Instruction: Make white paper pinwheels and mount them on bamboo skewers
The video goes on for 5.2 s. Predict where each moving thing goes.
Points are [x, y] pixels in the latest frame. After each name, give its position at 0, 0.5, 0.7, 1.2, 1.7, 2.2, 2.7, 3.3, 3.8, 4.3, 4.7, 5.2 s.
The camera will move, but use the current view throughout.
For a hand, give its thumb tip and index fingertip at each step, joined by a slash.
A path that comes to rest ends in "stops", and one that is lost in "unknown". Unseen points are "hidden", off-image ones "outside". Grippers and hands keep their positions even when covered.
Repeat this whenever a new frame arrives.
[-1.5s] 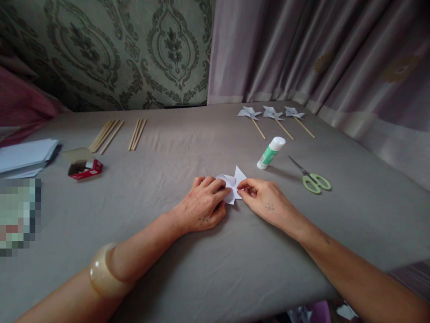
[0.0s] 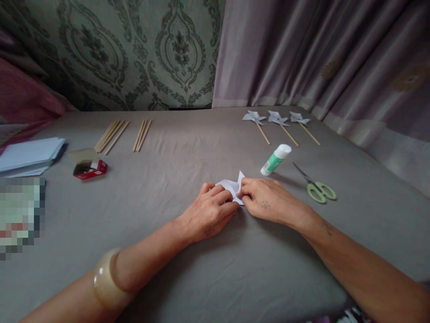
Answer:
white paper pinwheel without a stick: [234, 189] [239, 189] [235, 185] [227, 180] stops
left hand: [236, 211]/[239, 209] [224, 196]/[228, 195] [216, 186]/[220, 187] [207, 168]/[213, 172] [220, 181]/[220, 177] [221, 184]/[222, 180] [221, 184]/[223, 181] stops
right hand: [245, 194]/[241, 202] [254, 187]/[241, 186] [252, 189]/[240, 186] [242, 194]/[231, 195] [241, 179]/[227, 170] [236, 180]/[223, 172] [235, 179]/[224, 176] [233, 180]/[224, 179] [242, 178]/[229, 176] [266, 169]/[272, 163] [267, 169]/[269, 167] [241, 198]/[241, 192]

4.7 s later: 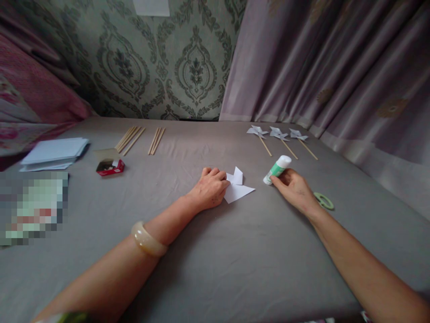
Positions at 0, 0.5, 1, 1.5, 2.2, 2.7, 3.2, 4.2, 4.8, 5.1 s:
right hand: [269, 177]/[272, 175] [246, 201]/[246, 195] [237, 199]/[236, 197] [238, 194]/[236, 197] [237, 187]/[237, 190] [236, 184]/[236, 188] [236, 183]/[238, 188] [237, 184]/[237, 188] [242, 176]/[243, 171] [238, 180]/[242, 168]

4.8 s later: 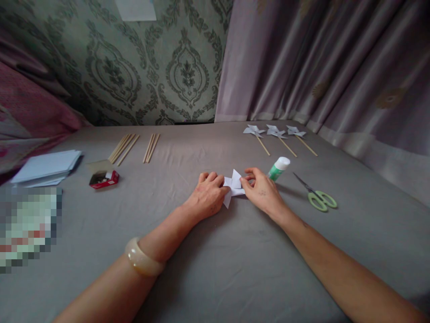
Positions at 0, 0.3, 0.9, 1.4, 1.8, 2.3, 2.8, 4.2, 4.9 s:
white paper pinwheel without a stick: [232, 187] [232, 187] [232, 186] [232, 186] [236, 185] [237, 190] [236, 191] [239, 193] [237, 195]
left hand: [225, 193]/[229, 193] [225, 193]/[228, 193] [225, 193]/[229, 191] [223, 193]/[229, 192] [223, 173]/[225, 165] [240, 194]/[236, 180] [237, 194]/[235, 183] [236, 197]/[237, 191] [235, 197]/[235, 192]
right hand: [241, 179]/[242, 174] [237, 184]/[240, 171] [232, 187]/[232, 181] [232, 187]/[231, 177] [236, 184]/[234, 176] [238, 190]/[238, 171] [236, 191]/[237, 175] [241, 186]/[239, 190] [239, 198]/[236, 199]

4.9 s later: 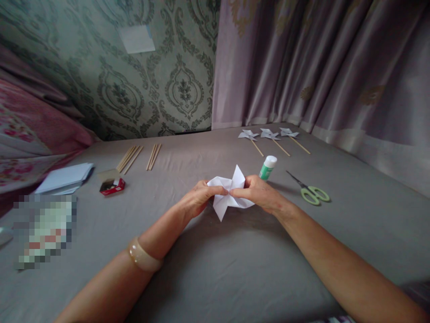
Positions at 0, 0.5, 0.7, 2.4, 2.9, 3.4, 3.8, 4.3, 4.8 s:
left hand: [227, 194]/[228, 190] [205, 168]/[205, 176] [176, 170]/[176, 177] [112, 191]/[114, 188] [114, 192]/[116, 189] [109, 187]/[109, 188] [175, 187]/[175, 189] [216, 192]/[221, 192] [226, 194]/[222, 194]
right hand: [230, 195]/[228, 196] [233, 190]/[231, 192] [234, 190]/[232, 191] [228, 199]/[232, 205] [228, 200]/[233, 206] unknown

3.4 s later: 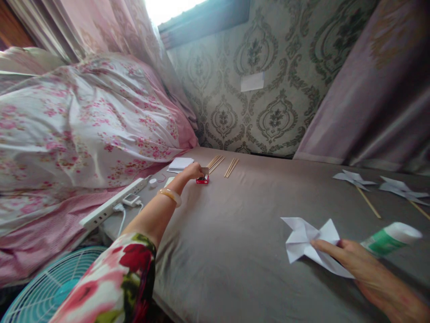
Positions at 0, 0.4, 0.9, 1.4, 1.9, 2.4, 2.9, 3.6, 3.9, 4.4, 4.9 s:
white paper pinwheel without a stick: [314, 239] [318, 236] [326, 235] [314, 232] [305, 230] [270, 192] [272, 193] [277, 196] [280, 199] [283, 202] [284, 202]
small metal thumbtack: hidden hidden hidden hidden hidden [295, 230] [298, 232] [302, 236] [297, 240] [299, 242] [296, 250]
left hand: [203, 176]/[202, 177] [251, 197]/[248, 200] [294, 224]/[298, 227] [312, 233]/[304, 230] [303, 230]/[301, 230] [271, 195]/[269, 194] [270, 195]/[269, 194] [276, 198]/[276, 197] [279, 201]/[278, 199] [283, 204]/[281, 202] [283, 204]/[282, 202]

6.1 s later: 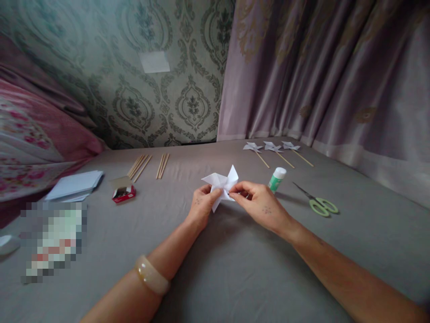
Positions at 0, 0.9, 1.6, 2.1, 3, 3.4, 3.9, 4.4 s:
left hand: [224, 190]/[224, 190] [233, 192]/[232, 190] stops

